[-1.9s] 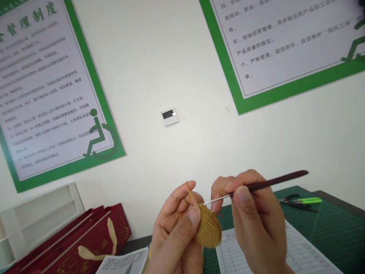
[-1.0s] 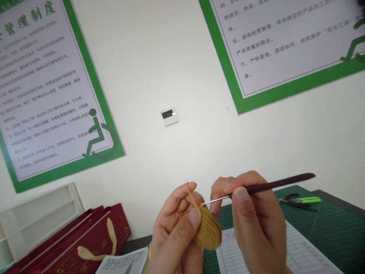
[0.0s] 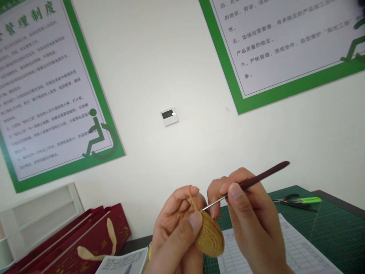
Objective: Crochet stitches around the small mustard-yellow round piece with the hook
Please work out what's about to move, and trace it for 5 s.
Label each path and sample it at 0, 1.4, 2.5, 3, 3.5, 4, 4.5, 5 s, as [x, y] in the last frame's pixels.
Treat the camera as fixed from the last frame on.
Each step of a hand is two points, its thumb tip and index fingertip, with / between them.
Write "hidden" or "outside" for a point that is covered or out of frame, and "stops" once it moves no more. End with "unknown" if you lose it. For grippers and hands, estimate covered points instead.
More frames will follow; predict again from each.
crochet hook with dark red handle: [246, 184] [246, 175] [274, 243] [255, 221] [265, 178] [256, 212] [258, 231] [254, 181]
mustard-yellow round crochet piece: [209, 234] [208, 221] [210, 222] [207, 217] [208, 218] [205, 215] [210, 222] [212, 232]
left hand: [201, 209]/[195, 191] [206, 206]/[190, 182] [211, 212]/[192, 182] [209, 207]/[187, 176] [207, 204]/[187, 175] [211, 205]/[189, 176] [209, 209]/[192, 175] [204, 216]/[198, 179]
right hand: [233, 187]/[223, 198] [240, 180]/[228, 186] [237, 224]/[232, 219] [216, 211]/[217, 214] [243, 182]/[232, 191] [213, 202]/[215, 207] [215, 209]/[211, 208] [243, 187]/[234, 192]

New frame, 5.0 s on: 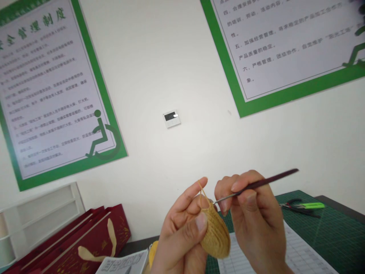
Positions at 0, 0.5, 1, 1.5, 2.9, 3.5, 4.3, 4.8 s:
crochet hook with dark red handle: [255, 185] [239, 183] [250, 179] [286, 233] [250, 235] [242, 177] [262, 211] [229, 183]
mustard-yellow round crochet piece: [215, 232] [210, 218] [210, 220] [213, 223] [210, 223] [210, 222] [216, 232] [211, 220]
left hand: [208, 217]/[202, 182] [214, 209]/[197, 183] [216, 209]/[197, 186] [213, 210]/[196, 186] [212, 211]/[193, 182] [209, 207]/[195, 182] [210, 213]/[205, 185] [214, 207]/[197, 186]
right hand: [245, 190]/[236, 196] [225, 187]/[218, 192] [242, 184]/[232, 189] [244, 226]/[235, 221] [228, 218]/[224, 220] [236, 176]/[231, 196] [230, 211]/[225, 209] [225, 182]/[222, 199]

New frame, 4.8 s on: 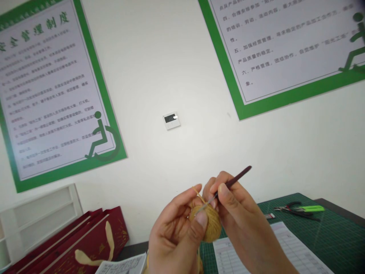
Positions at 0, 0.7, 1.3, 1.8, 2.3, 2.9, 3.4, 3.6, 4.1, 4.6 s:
crochet hook with dark red handle: [225, 187] [245, 185] [237, 231] [229, 233] [222, 189] [258, 208] [238, 183] [246, 188] [225, 186] [237, 187]
mustard-yellow round crochet piece: [208, 224] [206, 225] [209, 228] [200, 219] [207, 224] [213, 233] [209, 237] [210, 240] [208, 224] [203, 222]
left hand: [210, 211]/[195, 190] [209, 211]/[193, 193] [210, 214]/[195, 192] [211, 211]/[189, 189] [206, 210]/[193, 189] [210, 217]/[203, 190] [205, 217]/[203, 195] [203, 219]/[202, 197] [211, 214]/[204, 201] [212, 211]/[195, 193]
right hand: [221, 187]/[219, 203] [237, 190]/[227, 194] [230, 226]/[219, 227] [214, 215]/[210, 220] [216, 183]/[219, 202] [231, 207]/[226, 209] [234, 182]/[227, 197] [239, 191]/[231, 198] [225, 178]/[224, 202] [226, 191]/[219, 194]

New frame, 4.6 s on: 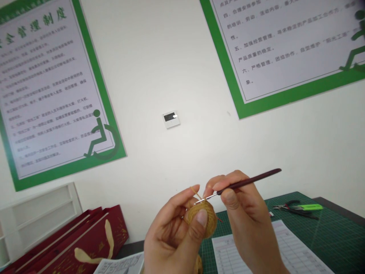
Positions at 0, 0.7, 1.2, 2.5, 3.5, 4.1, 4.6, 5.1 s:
crochet hook with dark red handle: [238, 185] [284, 207] [261, 230] [228, 220] [255, 239] [252, 240] [234, 181] [240, 183]
mustard-yellow round crochet piece: [202, 220] [204, 223] [208, 224] [206, 220] hidden [212, 235] [204, 241] [202, 219]
left hand: [211, 210]/[194, 191] [210, 209]/[192, 192] [214, 211]/[194, 188] [220, 212]/[198, 185] unknown
right hand: [226, 189]/[219, 192] [234, 207]/[227, 204] [221, 217]/[218, 215] [217, 208]/[214, 219] [224, 215]/[218, 221] [224, 216]/[212, 221] [234, 174]/[227, 194] [225, 185]/[217, 190]

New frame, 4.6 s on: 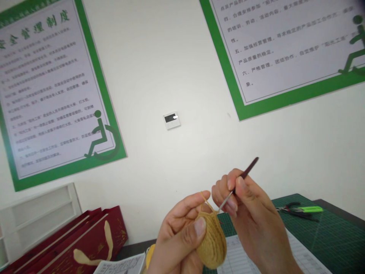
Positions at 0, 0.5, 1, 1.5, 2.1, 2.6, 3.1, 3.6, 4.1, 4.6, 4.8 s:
crochet hook with dark red handle: [238, 183] [244, 185] [260, 183] [233, 225] [236, 230] [247, 235] [245, 179] [228, 221] [259, 185] [241, 192] [243, 188]
mustard-yellow round crochet piece: [211, 240] [208, 219] [210, 222] [212, 221] [205, 216] [212, 221] [209, 220] [208, 216] [211, 230] [209, 218] [209, 218]
left hand: [211, 222]/[204, 194] [217, 210]/[199, 190] [214, 207]/[199, 193] [217, 210]/[200, 190] [218, 207]/[195, 189] [217, 208]/[197, 186] [215, 208]/[199, 190] [221, 208]/[199, 187] [210, 216]/[205, 195] [217, 208]/[203, 188] [212, 206]/[200, 190]
right hand: [238, 176]/[232, 195] [229, 186]/[222, 191] [242, 190]/[233, 194] [226, 218]/[220, 224] [222, 213]/[218, 215] [221, 212]/[220, 219] [238, 179]/[232, 198] [219, 205]/[217, 215] [246, 186]/[238, 195] [223, 195]/[219, 197] [228, 192]/[223, 195]

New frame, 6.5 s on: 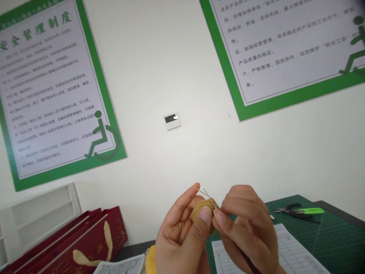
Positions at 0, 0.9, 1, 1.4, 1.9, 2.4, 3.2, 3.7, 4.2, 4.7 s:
crochet hook with dark red handle: [229, 230] [226, 190] [232, 192] [256, 239] [230, 190] [235, 182] [228, 186] [234, 185] [252, 184] [273, 245]
mustard-yellow round crochet piece: [205, 217] [211, 222] [209, 221] [218, 231] [211, 231] [224, 213] [220, 220] [216, 218] [210, 224] [213, 225]
left hand: [216, 209]/[196, 187] [212, 210]/[197, 188] [212, 209]/[196, 187] [220, 219]/[206, 189] [210, 217]/[201, 190] [206, 198]/[216, 199] [192, 198]/[195, 183] [216, 209]/[196, 184] [211, 208]/[195, 189] [212, 210]/[195, 187]
right hand: [219, 211]/[215, 217] [218, 185]/[221, 204] [218, 191]/[222, 204] [230, 218]/[226, 223] [229, 180]/[227, 206] [233, 178]/[226, 189] [227, 183]/[220, 194] [227, 186]/[219, 193] [236, 192]/[228, 196] [238, 225]/[228, 231]

